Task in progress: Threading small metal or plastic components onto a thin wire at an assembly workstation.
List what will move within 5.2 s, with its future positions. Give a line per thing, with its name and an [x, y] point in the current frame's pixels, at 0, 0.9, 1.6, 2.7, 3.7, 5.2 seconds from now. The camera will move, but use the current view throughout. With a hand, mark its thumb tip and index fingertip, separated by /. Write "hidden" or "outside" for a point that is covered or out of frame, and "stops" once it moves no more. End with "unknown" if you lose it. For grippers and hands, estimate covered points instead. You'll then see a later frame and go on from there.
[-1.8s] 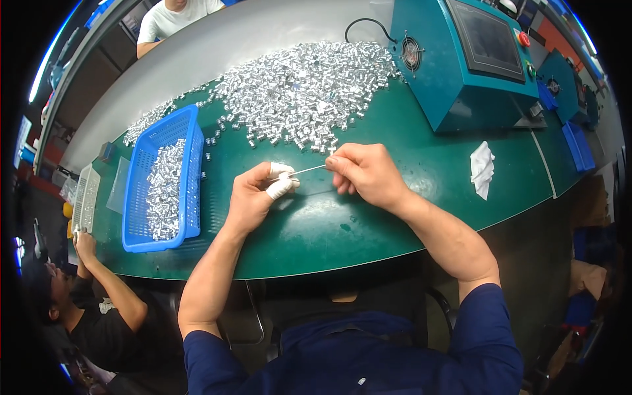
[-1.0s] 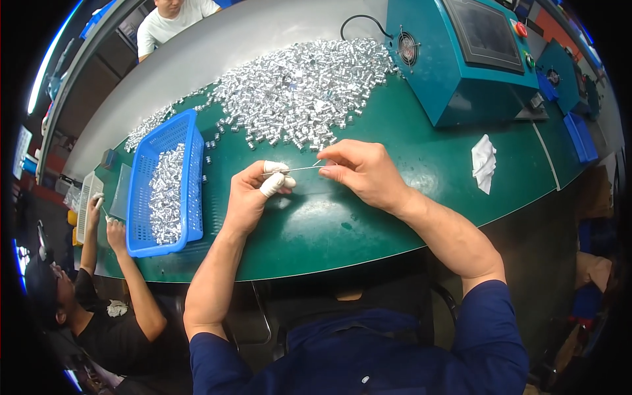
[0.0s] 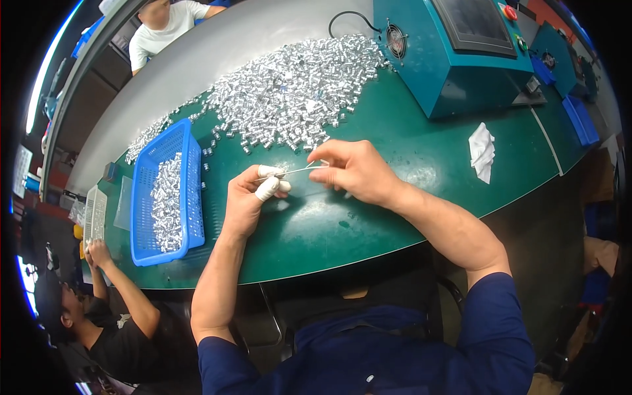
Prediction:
left hand: [279, 182]/[281, 176] [276, 181]/[279, 173] [273, 180]/[278, 175] [266, 178]/[273, 172] [278, 180]/[279, 173] [267, 175]/[272, 165]

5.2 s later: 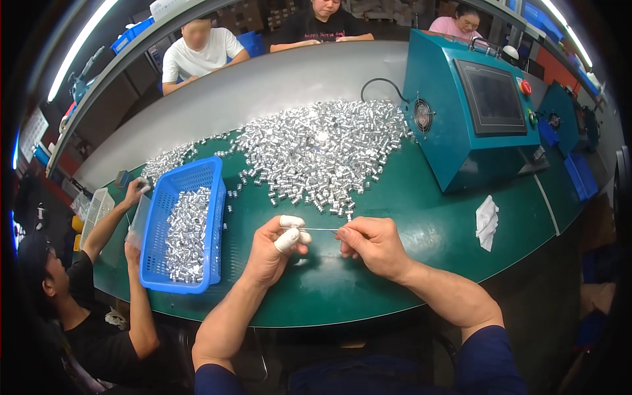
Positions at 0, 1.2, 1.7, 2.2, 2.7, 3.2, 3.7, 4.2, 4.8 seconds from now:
left hand: [296, 231]/[301, 222] [306, 240]/[296, 229] [306, 241]/[296, 228] [298, 232]/[296, 219] [308, 240]/[302, 231] [307, 237]/[302, 229] [310, 236]/[306, 231] [311, 239]/[305, 233] [306, 241]/[301, 235]
right hand: [340, 236]/[340, 236] [356, 240]/[353, 235] [351, 245]/[350, 240] [353, 240]/[351, 235] [351, 228]/[345, 239] [351, 234]/[349, 224] [346, 235]/[345, 224] [346, 232]/[344, 226] [348, 228]/[337, 228]

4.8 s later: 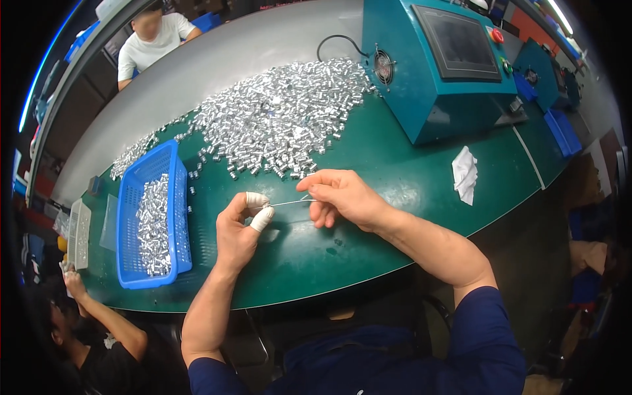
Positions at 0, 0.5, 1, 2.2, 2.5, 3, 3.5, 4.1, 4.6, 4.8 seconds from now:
thin metal wire with bent end: [292, 202] [291, 204] [293, 202] [292, 197] [295, 193] [284, 196] [291, 196] [293, 172] [290, 175] [289, 184]
small silver metal component: [267, 205] [266, 205] [266, 206] [272, 202] [270, 201] [263, 198] [269, 202] [242, 187] [248, 192] [250, 193]
left hand: [270, 211]/[265, 205] [267, 210]/[261, 203] [267, 211]/[260, 203] [274, 207]/[266, 200] [276, 208]/[268, 200] [267, 203]/[263, 198] [269, 208]/[263, 203] [244, 194]/[239, 188] [257, 209]/[254, 200] [254, 207]/[251, 198]
right hand: [311, 192]/[300, 194] [305, 194]/[308, 213] [308, 192]/[301, 203] [312, 196]/[308, 191] [310, 190]/[313, 202] [306, 190]/[304, 184] [300, 200]/[303, 198] [319, 165]/[320, 186] [319, 167]/[319, 184] [316, 173]/[317, 185]

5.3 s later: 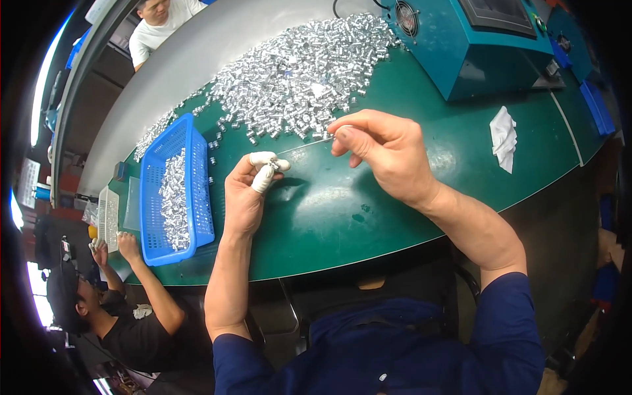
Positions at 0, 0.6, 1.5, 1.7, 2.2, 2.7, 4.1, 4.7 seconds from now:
thin metal wire with bent end: [308, 144] [310, 162] [312, 164] [318, 165] [318, 163] [312, 160] hidden hidden
small silver metal component: [275, 164] [283, 171] [296, 169] [296, 171] [297, 170] [295, 168] hidden hidden
left hand: [271, 166]/[273, 157] [281, 174]/[279, 164] [296, 176]/[290, 168] [298, 176]/[290, 168] [300, 177]/[291, 168] [296, 175]/[288, 169] [164, 178]/[159, 171] [261, 241]/[257, 235]
right hand: [341, 135]/[331, 132] [332, 157]/[328, 151] [332, 156]/[330, 151] [332, 158]/[336, 167] [333, 146]/[334, 152] [331, 147]/[335, 156] [347, 98]/[336, 99] [342, 106]/[333, 108]

